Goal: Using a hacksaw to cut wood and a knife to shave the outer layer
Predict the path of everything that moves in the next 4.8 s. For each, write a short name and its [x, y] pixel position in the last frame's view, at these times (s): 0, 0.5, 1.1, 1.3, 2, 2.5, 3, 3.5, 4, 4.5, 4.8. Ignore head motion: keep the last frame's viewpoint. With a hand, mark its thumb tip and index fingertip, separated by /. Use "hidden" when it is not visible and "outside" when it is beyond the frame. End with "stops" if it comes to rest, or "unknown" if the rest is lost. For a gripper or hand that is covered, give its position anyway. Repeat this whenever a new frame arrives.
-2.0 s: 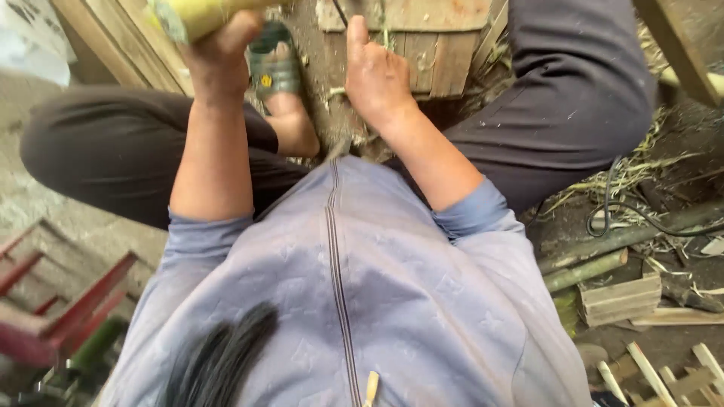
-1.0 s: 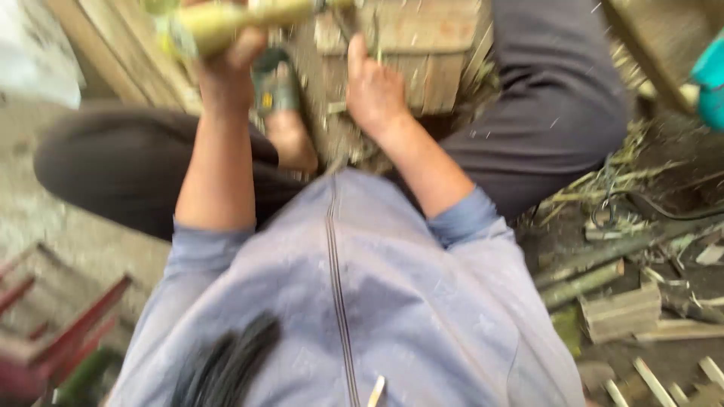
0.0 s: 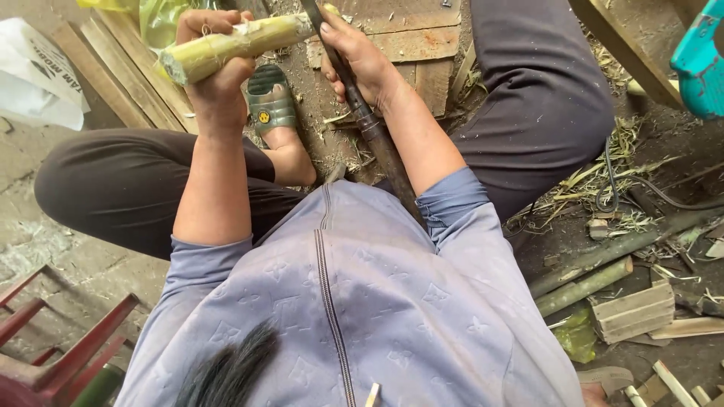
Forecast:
short yellow-green bamboo piece: [247, 42] [263, 46] [259, 33] [262, 44] [253, 34] [251, 44] [241, 48] [238, 79] [241, 83] [253, 77] [260, 77]
long-handled curved knife: [343, 70] [338, 54] [312, 60] [336, 57] [320, 60] [341, 52] [325, 80] [309, 100] [322, 99] [366, 90] [326, 98]
left hand: [245, 68]/[223, 33] [272, 56]/[246, 41] [264, 48]/[226, 21] [266, 57]/[235, 30] [253, 49]/[220, 20] [240, 59]/[210, 20] [225, 73]/[184, 40] [242, 114]/[210, 79] [249, 114]/[215, 85] [249, 99]/[217, 80] [258, 103]/[227, 84]
right hand: [327, 30]/[314, 8] [323, 49]/[322, 15] [336, 81]/[325, 44] [347, 78]/[344, 69] [346, 78]/[340, 57] [357, 74]/[350, 60] [329, 98]/[317, 57] [290, 73]/[276, 51] [295, 73]/[283, 51] [347, 53]/[340, 27] [302, 73]/[287, 50]

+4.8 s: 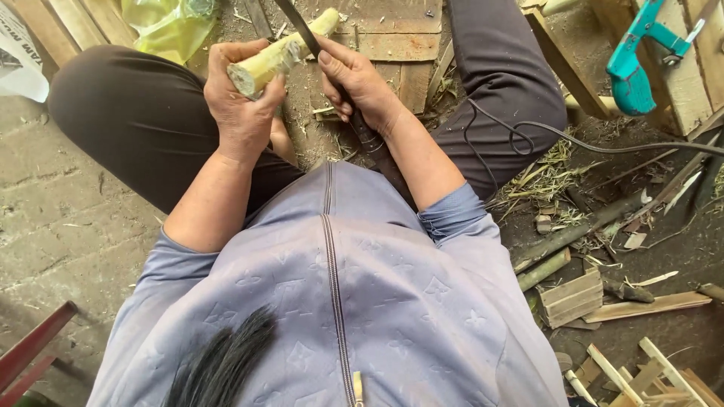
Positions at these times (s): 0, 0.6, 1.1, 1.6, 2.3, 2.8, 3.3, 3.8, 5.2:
short yellow-green bamboo piece: [285, 52] [287, 55] [293, 48] [287, 39] [276, 46] [253, 52] [240, 44] [284, 31] [246, 43]
long-handled curved knife: [337, 85] [397, 95] [321, 88] [315, 78] [313, 67] [316, 76] [313, 56] [330, 48] [306, 73]
left hand: [277, 78]/[253, 53] [282, 82]/[266, 56] [275, 83]/[266, 40] [287, 64]/[261, 37] [290, 70]/[260, 36] [281, 58]/[262, 50] [275, 40]/[257, 40] [290, 46]/[263, 23] [266, 49]/[250, 45]
right hand: [322, 56]/[304, 37] [375, 37]/[377, 12] [319, 96]/[319, 51] [305, 90]/[304, 26] [308, 80]/[299, 34] [291, 61]/[284, 43] [288, 27]/[297, 46] [315, 57]/[308, 16] [270, 45]/[280, 45]

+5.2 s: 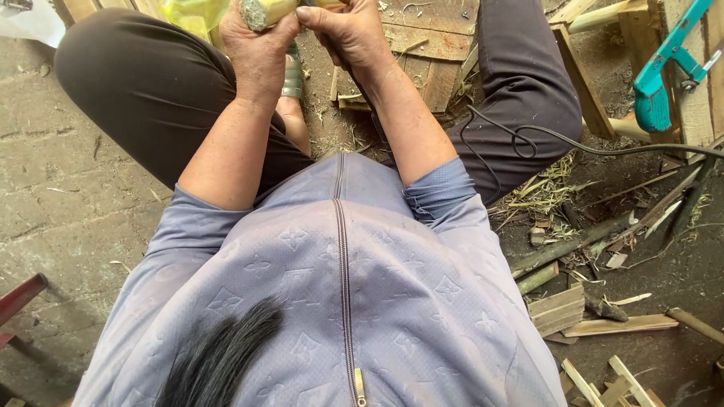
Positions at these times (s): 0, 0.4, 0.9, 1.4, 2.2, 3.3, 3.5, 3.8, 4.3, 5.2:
short yellow-green bamboo piece: [277, 7] [310, 17] [325, 13] [308, 23] [337, 22] [345, 22] [346, 22] [333, 22] [343, 19] [343, 22]
long-handled curved knife: [334, 47] [357, 80] [337, 43] [343, 43] [346, 54] [339, 79] [341, 74] [345, 66] [357, 38] [339, 73]
left hand: [297, 17]/[281, 9] [313, 33]/[297, 16] [315, 40]/[308, 11] [310, 40]/[306, 25] [326, 52]/[322, 8] [341, 48]/[327, 9] [338, 50]/[332, 10] [334, 50]/[328, 12] [334, 42]/[322, 7] [332, 48]/[329, 10]
right hand: [302, 13]/[311, 16] [338, 43]/[335, 11] [327, 53]/outside [332, 47]/[328, 10] [340, 64]/[343, 9] [335, 90]/[335, 23] [341, 86]/[335, 25] [344, 74]/[348, 16] [353, 41]/[356, 2] [339, 84]/[334, 24]

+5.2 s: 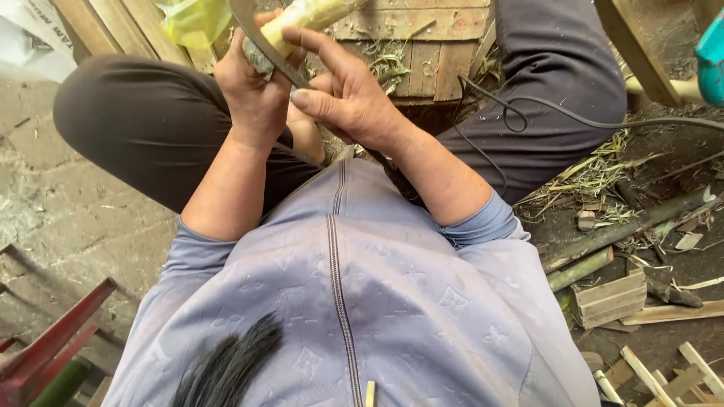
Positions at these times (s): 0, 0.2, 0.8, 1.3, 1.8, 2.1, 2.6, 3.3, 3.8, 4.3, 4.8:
short yellow-green bamboo piece: [300, 23] [294, 33] [301, 15] [300, 28] [299, 21] [309, 11] [313, 1] [307, 5] [318, 1] [323, 5] [325, 8]
long-handled curved knife: [301, 85] [313, 59] [302, 86] [336, 34] [392, 83] [353, 60] [348, 52] [358, 52] [358, 35] [343, 37] [354, 44]
left hand: [297, 53]/[277, 15] [301, 56]/[277, 23] [297, 50]/[266, 17] [299, 56]/[275, 23] [292, 50]/[267, 15] [297, 38]/[276, 1] [276, 38]/outside [274, 37]/outside [287, 38]/outside [289, 44]/outside [288, 45]/outside
right hand: [300, 99]/[287, 30] [305, 70]/[301, 14] [298, 105]/[286, 29] [326, 37]/outside [392, 97]/[396, 78] [363, 79]/[364, 62] [365, 85]/[363, 63] [375, 77]/[371, 61] [375, 74]/[372, 59] [363, 69]/[360, 39] [372, 75]/[373, 46]

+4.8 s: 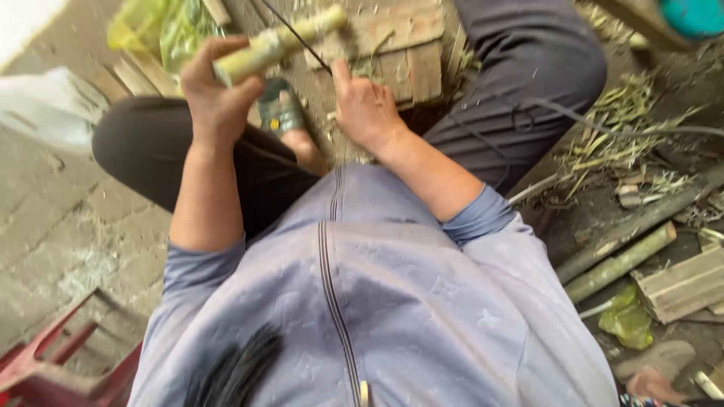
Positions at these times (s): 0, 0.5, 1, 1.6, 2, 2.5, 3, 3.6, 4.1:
short yellow-green bamboo piece: [279, 44] [282, 45] [287, 41] [283, 30] [285, 46] [282, 47] [286, 55] [286, 48] [273, 59]
long-handled curved knife: [327, 68] [333, 61] [323, 72] [317, 62] [348, 45] [314, 71] [332, 51] [351, 41] [358, 57]
left hand: [256, 83]/[246, 46] [258, 84]/[248, 45] [261, 81]/[253, 44] [262, 69]/[246, 39] [261, 77]/[247, 41] [259, 82]/[246, 47] [263, 96]/[254, 59] [266, 98]/[256, 61] [245, 82]/[218, 34]
right hand: [351, 91]/[344, 65] [350, 84]/[345, 64] [347, 90]/[339, 82] [355, 83]/[348, 66] [365, 73]/[362, 51] [346, 83]/[342, 61] [349, 77]/[343, 46] [363, 76]/[359, 45] [360, 65]/[358, 61]

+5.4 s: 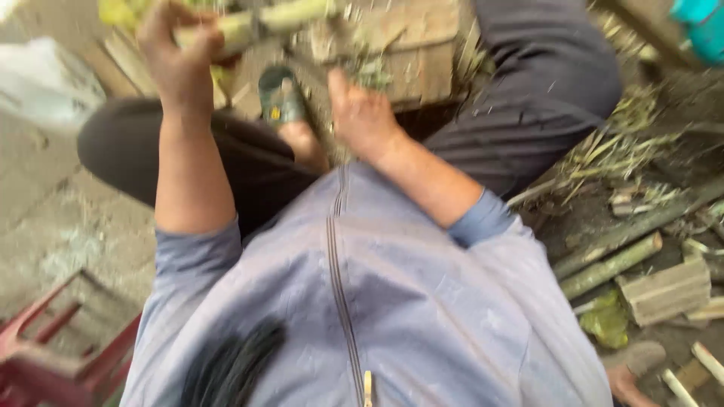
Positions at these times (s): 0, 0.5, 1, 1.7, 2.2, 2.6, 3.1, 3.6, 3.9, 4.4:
short yellow-green bamboo piece: [258, 25] [250, 47] [249, 43] [247, 42] [223, 53] [213, 63] [204, 60] [206, 67] [207, 65] [215, 68]
long-handled curved knife: [317, 70] [324, 68] [311, 67] [354, 46] [325, 59] [314, 77] [333, 49] [339, 58] [346, 46] [294, 91]
left hand: [211, 42]/[203, 34] [202, 56]/[189, 51] [197, 52]/[183, 50] [195, 50]/[185, 48] [178, 59]/[174, 46] [168, 63]/[168, 54] [179, 73]/[175, 64] [171, 59]/[187, 67] [184, 72]/[185, 67] [194, 72]/[192, 64]
right hand: [347, 103]/[339, 87] [346, 95]/[339, 75] [336, 95]/[331, 78] [371, 75]/[366, 54] [345, 85]/[338, 73] [335, 88]/[330, 69] [344, 78]/[342, 58] [354, 81]/[351, 69] [353, 66]/[353, 58] [315, 111]/[302, 89]

